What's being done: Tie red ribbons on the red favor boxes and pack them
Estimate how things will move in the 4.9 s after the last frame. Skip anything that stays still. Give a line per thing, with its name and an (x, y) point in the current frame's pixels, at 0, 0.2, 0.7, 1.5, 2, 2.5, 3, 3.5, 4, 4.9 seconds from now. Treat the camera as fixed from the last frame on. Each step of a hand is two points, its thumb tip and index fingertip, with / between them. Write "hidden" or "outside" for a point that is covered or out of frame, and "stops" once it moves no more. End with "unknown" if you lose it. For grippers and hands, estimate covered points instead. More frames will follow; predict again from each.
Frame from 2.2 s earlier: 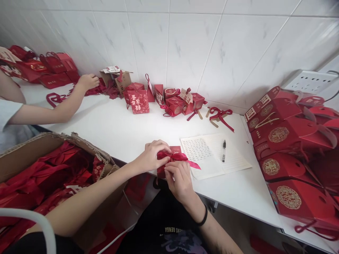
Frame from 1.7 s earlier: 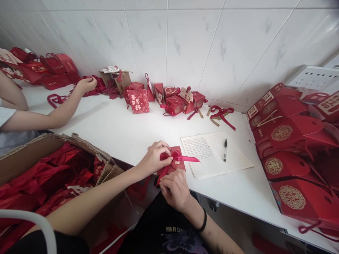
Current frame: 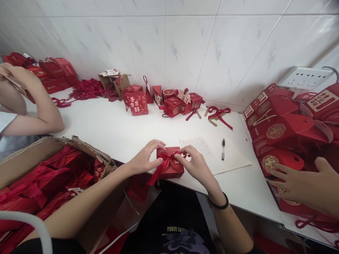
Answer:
left hand: (163, 158)/(166, 154) (161, 156)/(160, 157) (162, 151)/(162, 153) (163, 151)/(163, 153) (170, 160)/(170, 147) (169, 167)/(171, 144) (165, 154)/(164, 153) (165, 154)/(163, 156) (167, 155)/(165, 155) (167, 154)/(167, 156)
right hand: (177, 154)/(178, 156) (178, 152)/(179, 158) (179, 151)/(181, 159) (182, 153)/(185, 160) (204, 147)/(205, 155) (215, 146)/(220, 145) (179, 155)/(178, 161) (176, 170)/(183, 180) (200, 160)/(203, 170) (172, 148)/(175, 156)

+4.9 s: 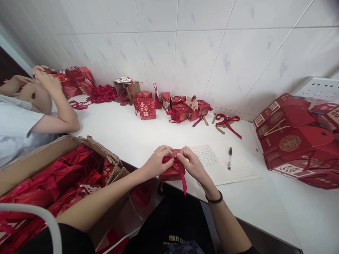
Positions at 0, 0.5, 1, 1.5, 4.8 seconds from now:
pen with black grip: (230, 158) (230, 158) (230, 158) (230, 158) (238, 161)
left hand: (173, 159)/(173, 160) (172, 159)/(173, 160) (172, 159)/(173, 160) (170, 160)/(169, 158) (99, 164)/(95, 152)
right hand: (178, 153)/(181, 161) (181, 152)/(183, 158) (181, 154)/(181, 160) (178, 154)/(185, 164) (236, 154)/(230, 152)

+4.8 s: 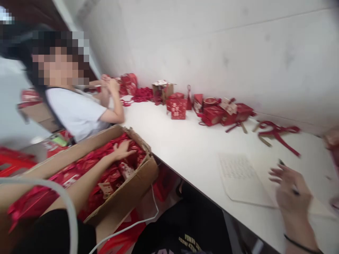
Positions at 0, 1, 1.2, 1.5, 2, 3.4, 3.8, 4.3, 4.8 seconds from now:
red favor box with gold emblem, bow and cord handles: (212, 115) (212, 115) (212, 115) (212, 115) (212, 115) (212, 115) (212, 115) (210, 112) (208, 129)
pen with black grip: (289, 180) (285, 177) (277, 174) (275, 173) (275, 173) (279, 172) (321, 187) (290, 178) (288, 178)
open lined notebook: (260, 182) (248, 172) (247, 172) (250, 179) stops
left hand: (135, 149)/(133, 140) (243, 160)/(242, 156) (244, 163)/(243, 153) (246, 167)/(244, 153) (246, 167)/(245, 154) (247, 167)/(244, 153) (228, 139)/(229, 140) (211, 119)/(198, 109) (205, 132)/(210, 107)
right hand: (288, 171)/(277, 168) (253, 167)/(260, 175) (251, 165)/(261, 176) (249, 167)/(259, 178) (250, 168)/(260, 179) (255, 165)/(264, 178) (302, 167)/(287, 172) (275, 163)/(268, 171) (275, 164)/(270, 173)

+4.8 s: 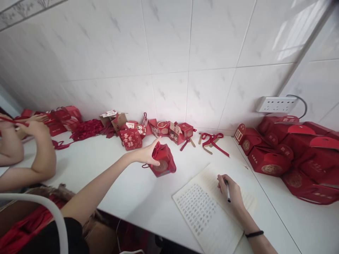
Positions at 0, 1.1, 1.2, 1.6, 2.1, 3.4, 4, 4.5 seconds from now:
red favor box with gold emblem, bow and cord handles: (163, 160) (147, 208) (147, 209) (142, 209) (139, 209) (151, 201) (152, 207) (150, 208)
pen with black grip: (228, 190) (183, 217) (181, 218) (156, 228) (146, 238) (139, 236) (175, 207) (173, 228)
left hand: (160, 166)/(160, 138) (139, 195)/(141, 192) (139, 195)/(138, 196) (139, 204)/(136, 205) (132, 206)/(131, 207) (151, 200)/(144, 203) (151, 199)/(148, 201) (149, 203)/(152, 200)
right hand: (219, 176)/(220, 185) (164, 200)/(169, 200) (163, 202)/(169, 203) (147, 207)/(151, 200) (134, 220)/(136, 212) (139, 216)/(133, 219) (163, 189)/(169, 194) (161, 204)/(168, 209)

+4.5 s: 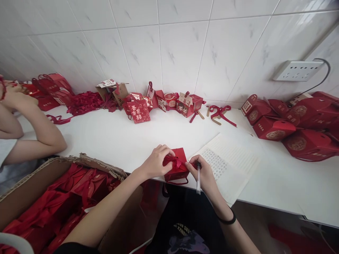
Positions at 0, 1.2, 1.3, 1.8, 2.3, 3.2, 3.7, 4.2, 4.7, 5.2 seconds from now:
pen with black grip: (199, 177) (195, 188) (194, 189) (190, 197) (189, 164) (202, 169) (195, 168) stops
left hand: (172, 162)/(175, 160) (174, 164)/(176, 161) (175, 159)/(175, 161) (176, 156)/(175, 160) (172, 159)/(172, 154) (164, 159)/(165, 153) (164, 154)/(166, 154) (172, 154)/(175, 150) (178, 149)/(179, 157) (159, 157)/(167, 152)
right hand: (186, 161)/(191, 166) (182, 169)/(186, 173) (181, 170)/(185, 173) (180, 176)/(184, 180) (178, 151)/(182, 158) (186, 155)/(183, 158) (181, 152)/(183, 153) (178, 155)/(185, 157) (179, 155)/(184, 158) (183, 159)/(182, 150)

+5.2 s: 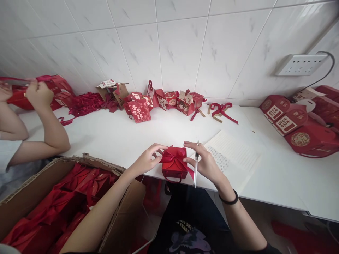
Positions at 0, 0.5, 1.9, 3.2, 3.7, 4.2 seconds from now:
pen with black grip: (196, 166) (199, 167) (181, 180) (177, 190) (202, 185) (194, 170)
left hand: (161, 156)/(168, 150) (164, 153)/(158, 162) (171, 157)/(171, 156) (177, 161)/(175, 163) (177, 162)/(177, 163) (168, 161)/(170, 154)
right hand: (184, 157)/(183, 148) (187, 152)/(194, 162) (180, 165)/(175, 167) (172, 176)/(170, 177) (186, 169)/(197, 180) (188, 154)/(194, 155)

